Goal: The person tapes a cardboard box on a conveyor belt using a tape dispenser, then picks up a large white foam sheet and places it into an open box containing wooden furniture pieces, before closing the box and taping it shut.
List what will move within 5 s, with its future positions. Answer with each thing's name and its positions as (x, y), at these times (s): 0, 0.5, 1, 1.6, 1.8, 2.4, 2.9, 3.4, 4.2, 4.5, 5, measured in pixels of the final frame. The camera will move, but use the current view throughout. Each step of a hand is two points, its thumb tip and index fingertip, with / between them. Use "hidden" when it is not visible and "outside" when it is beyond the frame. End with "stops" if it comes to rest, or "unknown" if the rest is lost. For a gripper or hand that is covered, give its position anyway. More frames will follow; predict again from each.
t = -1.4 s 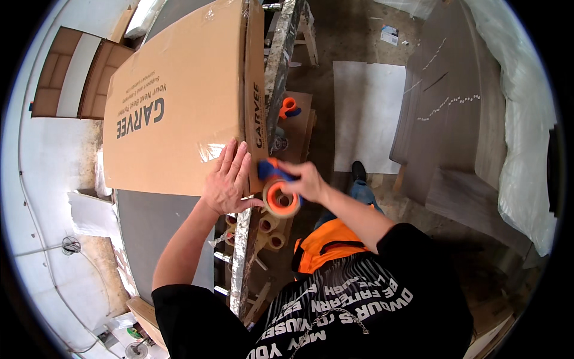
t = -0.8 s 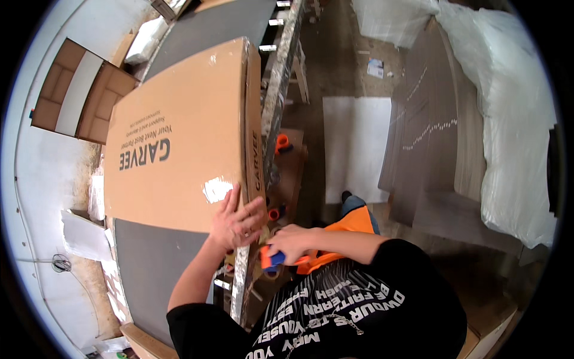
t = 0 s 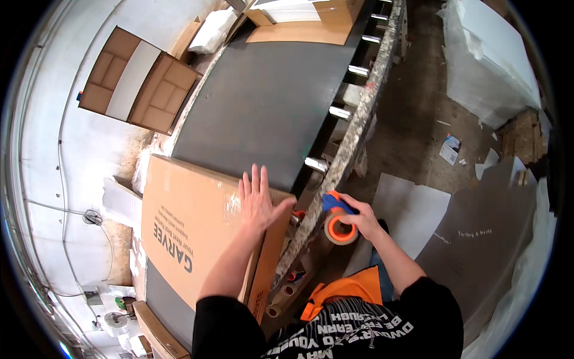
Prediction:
orange and blue tape dispenser: (339, 221) (290, 182) (380, 144) (465, 105) (477, 87) (494, 34) (500, 33) (493, 9) hidden hidden hidden
left hand: (293, 201)/(261, 168) (284, 211)/(264, 189) (280, 220)/(269, 208) (332, 110)/(317, 108) (343, 19)/(342, 29) outside/(338, 2) (330, 7)/(329, 15) (336, 1)/(330, 8) (387, 8)/(382, 12) outside (333, 11)/(329, 10)
right hand: (341, 221)/(337, 197) (289, 197)/(274, 197) (322, 263)/(313, 257) (445, 133)/(448, 124) (473, 115)/(478, 112) (492, 57)/(494, 60) (483, 49)/(495, 51) outside outside outside unknown

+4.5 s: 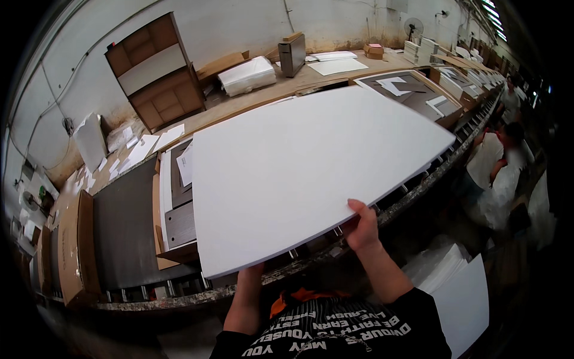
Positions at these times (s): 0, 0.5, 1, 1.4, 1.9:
large white foam sheets: (309, 175) (435, 94) (476, 92) (471, 113) (441, 110)
large white foam sheet: hidden (245, 157) (223, 103) (232, 172) (236, 179)
left hand: (237, 240)/(243, 228) (150, 249)/(155, 243) (113, 213)/(116, 209) (155, 235)/(157, 234) (162, 244)/(160, 255)
right hand: (350, 202)/(346, 191) (491, 162)/(490, 148) (518, 179)/(517, 166) (505, 181)/(505, 171) (488, 176)/(489, 167)

